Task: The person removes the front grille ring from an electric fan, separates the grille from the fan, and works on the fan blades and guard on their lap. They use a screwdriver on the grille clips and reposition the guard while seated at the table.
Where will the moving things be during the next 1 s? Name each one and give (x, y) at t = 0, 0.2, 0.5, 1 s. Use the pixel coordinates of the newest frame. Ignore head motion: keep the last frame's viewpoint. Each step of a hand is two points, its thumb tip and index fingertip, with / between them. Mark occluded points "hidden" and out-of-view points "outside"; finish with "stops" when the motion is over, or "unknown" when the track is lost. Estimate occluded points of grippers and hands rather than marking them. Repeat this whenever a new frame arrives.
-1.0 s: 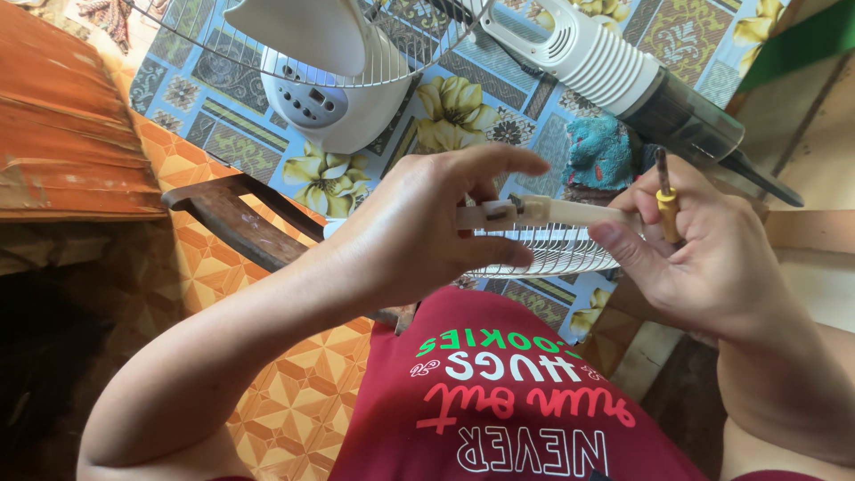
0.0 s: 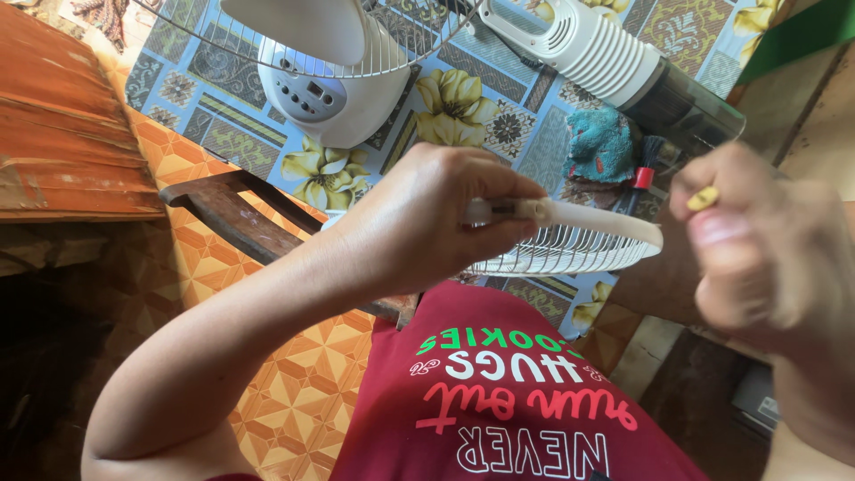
white wire fan grille: (514, 240) (509, 251) (507, 256) (509, 259)
yellow-handled screwdriver: (703, 199) (588, 222) (596, 249) (600, 246)
left hand: (534, 231)/(542, 197) (526, 251)/(544, 214) (519, 261)/(540, 217) (530, 259)/(544, 222)
right hand: (680, 208)/(675, 205) (637, 256)/(618, 223) (601, 274)/(626, 241) (596, 270)/(615, 230)

